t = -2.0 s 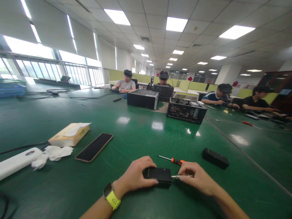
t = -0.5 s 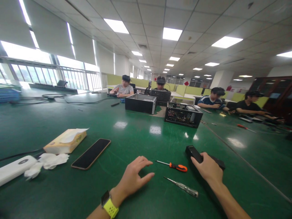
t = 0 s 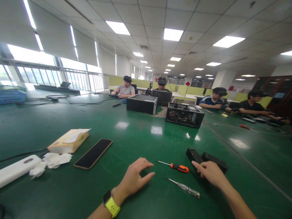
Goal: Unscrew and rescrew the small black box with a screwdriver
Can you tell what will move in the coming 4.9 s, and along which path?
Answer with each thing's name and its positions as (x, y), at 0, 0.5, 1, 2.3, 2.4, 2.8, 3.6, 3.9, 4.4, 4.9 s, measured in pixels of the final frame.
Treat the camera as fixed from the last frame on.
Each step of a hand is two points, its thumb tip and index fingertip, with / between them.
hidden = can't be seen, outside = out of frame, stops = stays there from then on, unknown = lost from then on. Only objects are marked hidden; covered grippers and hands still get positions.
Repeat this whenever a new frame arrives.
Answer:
small black box: (215, 161) (212, 160) (176, 173) (162, 183) stops
orange and black screwdriver: (174, 166) (174, 166) (174, 166) (190, 164) (190, 166) (190, 167) (180, 164) (180, 164) (181, 169) (175, 173)
left hand: (153, 173)/(154, 168) (153, 174)/(155, 169) (159, 190)/(159, 164) (159, 190)/(159, 177) (159, 191)/(159, 177) stops
right hand: (193, 161)/(197, 172) (212, 162)/(214, 156) (178, 183)/(175, 170) (200, 155)/(195, 158) (200, 156)/(196, 159) (199, 158)/(196, 161) (184, 158)/(186, 160) (185, 158)/(192, 162) (185, 157)/(200, 165) (178, 161)/(193, 167)

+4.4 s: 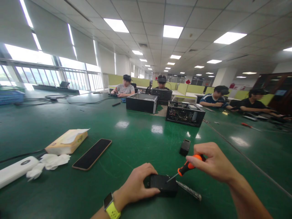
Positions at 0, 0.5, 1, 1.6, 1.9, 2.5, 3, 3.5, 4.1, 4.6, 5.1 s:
orange and black screwdriver: (182, 171) (176, 175) (176, 175) (176, 175) (176, 175) (175, 175) (177, 177) (180, 166) (179, 170) stops
clear tester screwdriver: (185, 188) (185, 188) (185, 188) (185, 188) (185, 188) (185, 188) (185, 188) (185, 188) (186, 189) (186, 192) (190, 185)
right hand: (186, 157)/(202, 166) (178, 162)/(194, 169) (178, 164)/(193, 170) (179, 164)/(194, 170) (179, 163)/(194, 169) (180, 168)/(188, 169) (182, 171)/(192, 172) (190, 169)/(189, 168) (195, 194)/(194, 195) (189, 196)/(190, 197) (194, 182)/(198, 191)

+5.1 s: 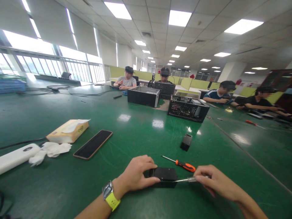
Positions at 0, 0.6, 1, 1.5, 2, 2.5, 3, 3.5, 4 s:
small black box: (162, 176) (161, 177) (162, 177) (163, 175) (161, 172) (160, 176) (159, 175) (164, 181) (217, 151)
clear tester screwdriver: (191, 179) (183, 177) (184, 179) (185, 179) (179, 180) (186, 177) (185, 180) stops
left hand: (161, 182)/(159, 171) (160, 184)/(158, 172) (159, 184)/(157, 171) (158, 180)/(157, 170) (158, 177)/(158, 166) (157, 180)/(157, 168) (156, 183)/(157, 168) (162, 191)/(162, 171) (156, 168)/(157, 157)
right hand: (194, 176)/(197, 185) (189, 174)/(192, 180) (188, 180)/(192, 190) (188, 177)/(192, 188) (178, 185)/(188, 196) (187, 182)/(197, 190) (185, 180)/(189, 180) (171, 190)/(168, 174) (219, 151)/(225, 153)

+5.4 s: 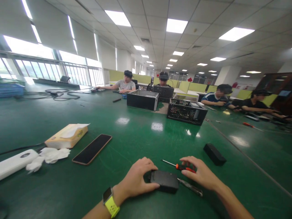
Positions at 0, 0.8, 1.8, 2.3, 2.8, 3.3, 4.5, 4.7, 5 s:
orange and black screwdriver: (179, 167) (191, 158) (192, 165) (182, 158) (183, 161) (178, 168) (178, 173) (178, 171) (179, 162)
right hand: (182, 173)/(178, 163) (196, 157)/(196, 155) (193, 158)/(196, 159) (187, 152)/(183, 147) (190, 155)/(187, 153) (182, 154)/(183, 158) (185, 166)/(182, 159) (184, 167)/(181, 161) (187, 156)/(186, 153)

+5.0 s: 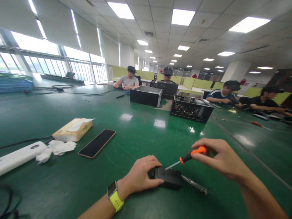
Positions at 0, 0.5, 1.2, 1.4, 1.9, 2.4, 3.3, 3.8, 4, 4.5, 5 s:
small black box: (167, 178) (167, 178) (168, 177) (168, 177) (168, 177) (168, 177) (167, 177) (173, 185) (174, 185) (182, 178) (205, 152)
clear tester screwdriver: (191, 182) (191, 182) (198, 186) (196, 189) (191, 184) (188, 180) (197, 184) hidden hidden hidden (198, 187)
left hand: (163, 184)/(163, 170) (162, 183)/(163, 170) (163, 182)/(163, 169) (163, 182)/(163, 168) (163, 183)/(162, 170) (163, 184)/(163, 169) (163, 186)/(163, 170) (169, 198)/(167, 174) (169, 196)/(166, 176) (164, 181)/(165, 164) (161, 177)/(163, 170)
right hand: (192, 153)/(191, 150) (192, 167)/(194, 167) (204, 194)/(208, 193) (203, 197)/(207, 196) (193, 192)/(200, 193) (192, 192)/(198, 193) (190, 180)/(190, 175) (177, 201)/(173, 179) (178, 198)/(174, 180) (187, 184)/(182, 174) (205, 152)/(211, 151)

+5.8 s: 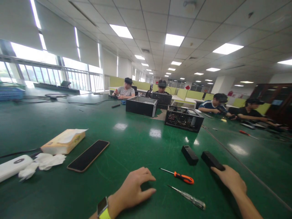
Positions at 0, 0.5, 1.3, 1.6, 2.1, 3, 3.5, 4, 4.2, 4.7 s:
small black box: (213, 162) (175, 169) (162, 189) (162, 189) (162, 190) (161, 189) (162, 190) (165, 196) stops
orange and black screwdriver: (177, 175) (178, 174) (178, 174) (182, 171) (189, 172) (190, 172) (180, 170) (179, 167) (178, 169) (177, 179)
left hand: (155, 192)/(157, 183) (156, 189)/(154, 161) (159, 201)/(157, 183) (159, 202)/(158, 183) (159, 200)/(158, 182) (159, 201)/(158, 182) (159, 199)/(159, 182) (155, 197)/(157, 180) (153, 195)/(156, 181) (151, 194)/(156, 182)
right hand: (213, 164)/(219, 167) (182, 176)/(182, 166) (186, 179)/(186, 179) (193, 167)/(190, 166) (200, 166)/(196, 165) (201, 167)/(197, 164) (189, 167)/(181, 157) (178, 153)/(175, 149) (179, 159)/(174, 152) (175, 158)/(180, 168)

